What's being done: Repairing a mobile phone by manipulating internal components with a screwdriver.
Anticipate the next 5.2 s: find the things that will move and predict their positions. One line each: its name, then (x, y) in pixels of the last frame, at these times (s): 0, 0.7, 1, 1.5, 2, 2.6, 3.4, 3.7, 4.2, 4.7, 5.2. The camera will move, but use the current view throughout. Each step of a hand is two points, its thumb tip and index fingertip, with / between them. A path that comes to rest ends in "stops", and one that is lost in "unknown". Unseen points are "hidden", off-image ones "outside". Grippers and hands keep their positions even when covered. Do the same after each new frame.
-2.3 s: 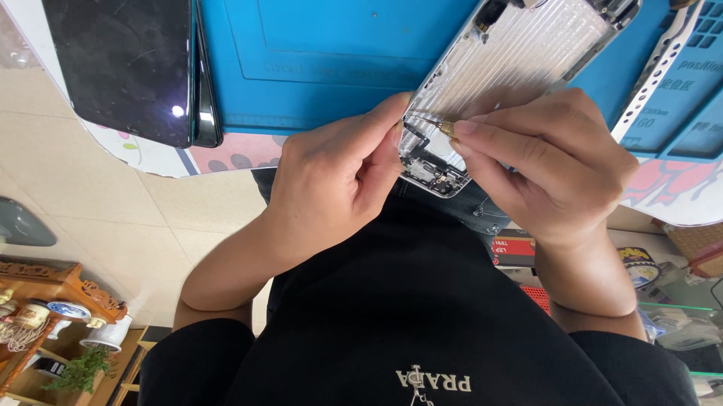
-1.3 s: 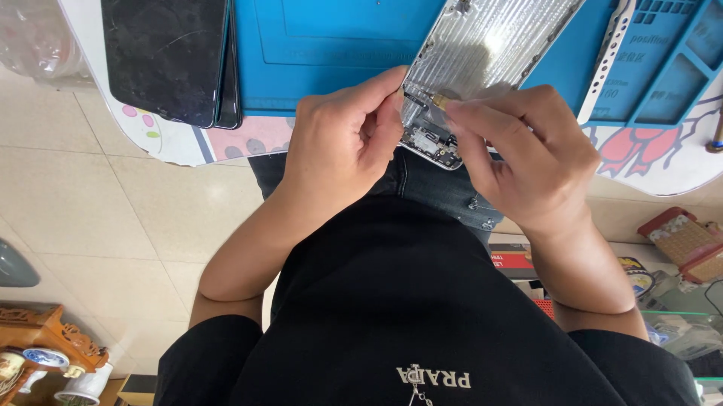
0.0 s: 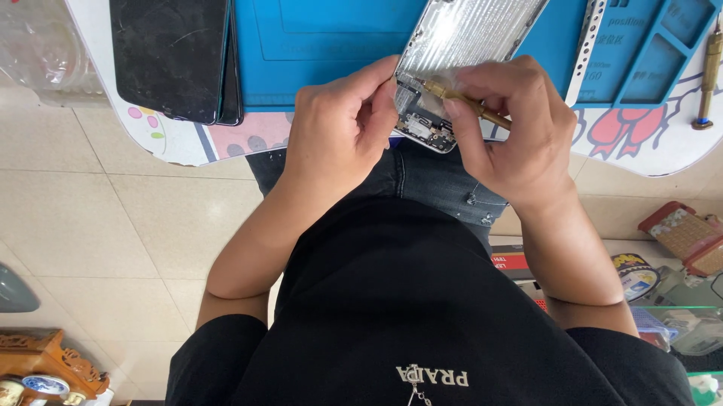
open silver phone housing: (469, 43) (478, 38) (479, 41) (487, 35) (495, 29) (500, 26) (493, 22) (485, 24) (482, 25) stops
gold precision screwdriver: (463, 103) (473, 104) (478, 105) (479, 97) (483, 96) (486, 93) (487, 83) (482, 86) (481, 90) (480, 91) (475, 96)
left hand: (394, 85)/(401, 57) (399, 84)/(407, 56) (399, 87)/(407, 60) (409, 91)/(405, 26) (417, 89)/(399, 66) (397, 81)/(404, 75) (411, 72)/(399, 80) (407, 75)/(395, 83) stops
right hand: (451, 94)/(475, 81) (453, 99)/(484, 89) (454, 94)/(487, 81) (458, 92)/(492, 77) (461, 91)/(493, 72) (458, 93)/(488, 72) (460, 86)/(485, 55) (461, 88)/(478, 60) (465, 88)/(486, 70) (459, 86)/(492, 65) (457, 93)/(481, 75)

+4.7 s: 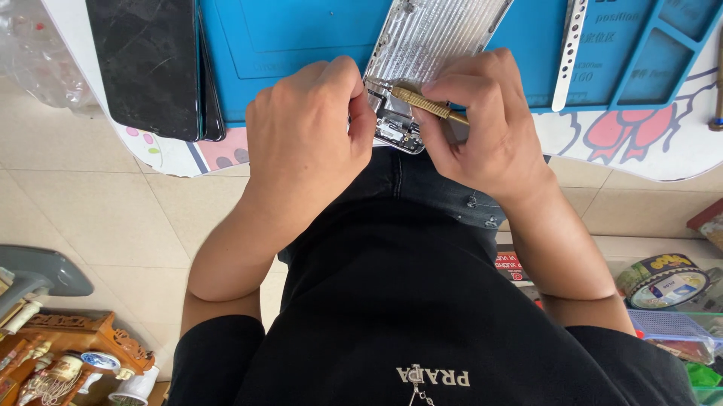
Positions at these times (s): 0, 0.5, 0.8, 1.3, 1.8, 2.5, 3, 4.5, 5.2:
open silver phone housing: (433, 39) (429, 37) (426, 37) (429, 34) (432, 29) (432, 25) (435, 24) (431, 21) (425, 26)
gold precision screwdriver: (434, 107) (432, 111) (432, 109) (435, 100) (436, 93) (435, 86) (440, 85) (411, 79) (412, 78)
left hand: (360, 98)/(344, 106) (361, 97)/(345, 103) (361, 92)/(345, 101) (367, 88)/(349, 92) (371, 76)/(351, 84) (369, 77)/(351, 85) (371, 83)/(358, 88) (365, 81)/(361, 74) (365, 85)/(359, 78)
right hand: (418, 101)/(437, 84) (418, 107)/(431, 93) (421, 104)/(430, 94) (421, 101)/(436, 87) (415, 94)/(427, 74) (426, 93)/(429, 58) (446, 91)/(452, 61) (441, 87)/(420, 73) (440, 85)/(428, 76)

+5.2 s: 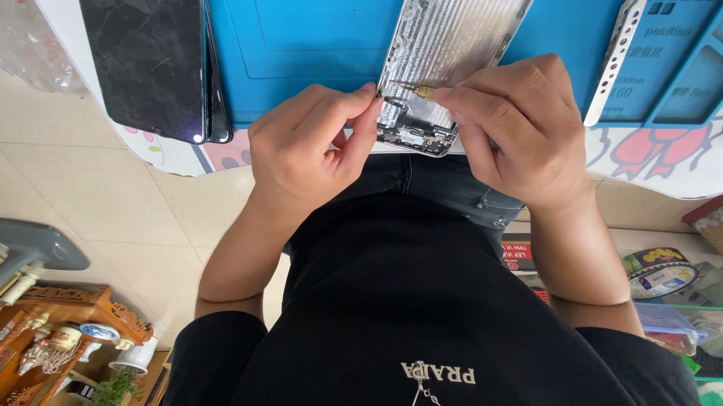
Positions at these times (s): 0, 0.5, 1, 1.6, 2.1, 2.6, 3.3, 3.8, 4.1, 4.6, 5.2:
open silver phone housing: (450, 41) (452, 40) (452, 40) (454, 41) (450, 44) (450, 45) (449, 45) (448, 46) (452, 51) (443, 64) (427, 76)
gold precision screwdriver: (429, 94) (426, 98) (424, 96) (431, 132) (426, 135) (425, 136) (423, 136) (426, 134) (449, 113) (423, 115) (415, 122)
left hand: (378, 98)/(372, 93) (372, 102)/(373, 85) (371, 102)/(371, 85) (399, 135)/(388, 101) (397, 141)/(387, 124) (396, 140)/(380, 127) (394, 143)/(381, 128) (402, 149)/(386, 114) (347, 113)/(356, 88) (367, 90)/(354, 72) (361, 91)/(340, 94)
right hand: (459, 102)/(448, 96) (458, 108)/(445, 104) (456, 106)/(445, 101) (447, 128)/(449, 125) (440, 134)/(441, 128) (441, 133)/(443, 126) (442, 136)/(439, 130) (440, 139)/(442, 128) (484, 112)/(474, 106) (463, 123)/(447, 116) (452, 133)/(437, 125)

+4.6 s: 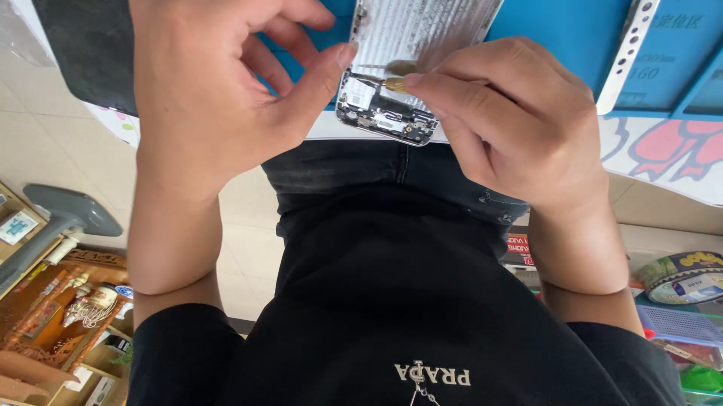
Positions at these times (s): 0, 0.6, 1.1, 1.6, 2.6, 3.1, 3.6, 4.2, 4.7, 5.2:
open silver phone housing: (419, 23) (405, 40) (405, 39) (400, 41) (399, 45) (398, 45) (400, 47) (398, 53) (293, 140) (348, 204)
gold precision screwdriver: (398, 85) (386, 93) (386, 88) (382, 90) (379, 92) (378, 91) (395, 85) (419, 75) (502, 105) (393, 40)
left hand: (331, 56)/(311, 34) (329, 59)/(305, 64) (326, 72)/(310, 55) (321, 70)/(300, 59) (324, 72)/(305, 66) (326, 76)/(302, 71) (410, 181)/(281, 72) (413, 168)/(285, 85) (308, 216)/(106, 125) (237, 251)/(208, 11)
right hand: (445, 94)/(423, 85) (432, 106)/(411, 95) (435, 104)/(414, 93) (434, 105)/(409, 94) (430, 111)/(406, 99) (431, 111)/(407, 99) (432, 88)/(423, 85) (447, 96)/(429, 108) (504, 154)/(484, 146) (359, 125)/(329, 75)

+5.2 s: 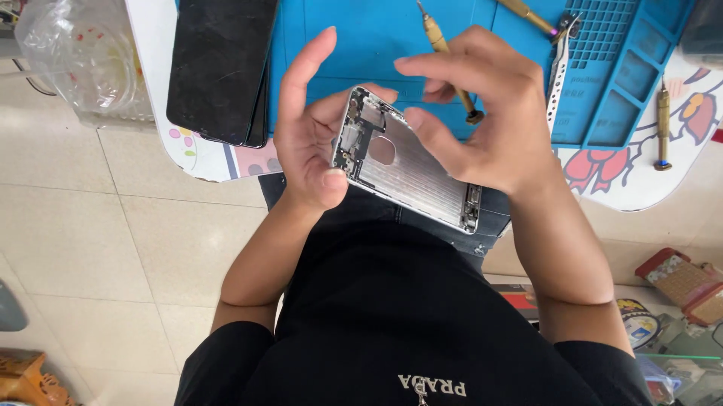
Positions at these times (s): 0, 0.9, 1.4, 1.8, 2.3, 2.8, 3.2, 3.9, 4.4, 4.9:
open silver phone housing: (407, 164) (426, 114) (427, 111) (434, 114) (416, 106) (396, 96) (410, 79) (414, 80) (410, 83) (406, 89)
gold precision screwdriver: (447, 56) (412, 39) (410, 32) (416, 39) (409, 38) (447, 27) (428, 35) (434, 29) (436, 38) (460, 13)
left hand: (336, 184)/(319, 40) (373, 152)/(336, 54) (384, 166)/(357, 69) (386, 167)/(360, 76) (365, 122)/(356, 56) (360, 83)/(385, 24) (373, 74)/(383, 27) (374, 82)/(383, 26) (376, 80)/(385, 25) (376, 84)/(378, 10)
right hand: (413, 114)/(408, 73) (400, 83)/(392, 55) (420, 72)/(394, 49) (409, 90)/(389, 45) (407, 78)/(387, 49) (420, 71)/(416, 39) (404, 77)/(398, 39) (406, 70)/(401, 30) (405, 75)/(404, 34) (428, 95)/(431, 16)

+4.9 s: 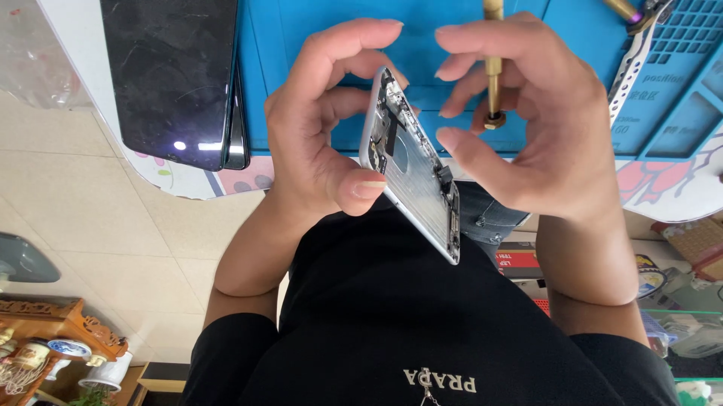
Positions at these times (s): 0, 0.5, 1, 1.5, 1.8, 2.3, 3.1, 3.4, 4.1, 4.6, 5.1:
open silver phone housing: (415, 167) (410, 172) (414, 161) (407, 165) (385, 190) (379, 189) (384, 187) (385, 187) (390, 190) (381, 209) (384, 213)
gold precision screwdriver: (494, 34) (585, 73) (538, 77) (536, 79) (531, 108) (500, 113) (472, 126) (473, 129) (463, 134) (449, 129) (407, 141)
left hand: (372, 200)/(378, 26) (377, 189)/(375, 27) (398, 179)/(381, 29) (387, 171)/(388, 28) (395, 134)/(401, 34) (396, 121)/(402, 35) (394, 122)/(399, 33) (397, 121)/(400, 32) (402, 119)/(403, 32) (403, 128)/(405, 42) (402, 131)/(398, 54)
right hand: (443, 136)/(452, 39) (597, 90)/(535, 84) (458, 108)/(483, 69) (475, 102)/(478, 70) (470, 130)/(469, 100) (423, 136)/(442, 95) (398, 155)/(421, 110) (398, 156)/(421, 110) (391, 154)/(415, 111) (392, 148)/(439, 98) (395, 168)/(418, 145)

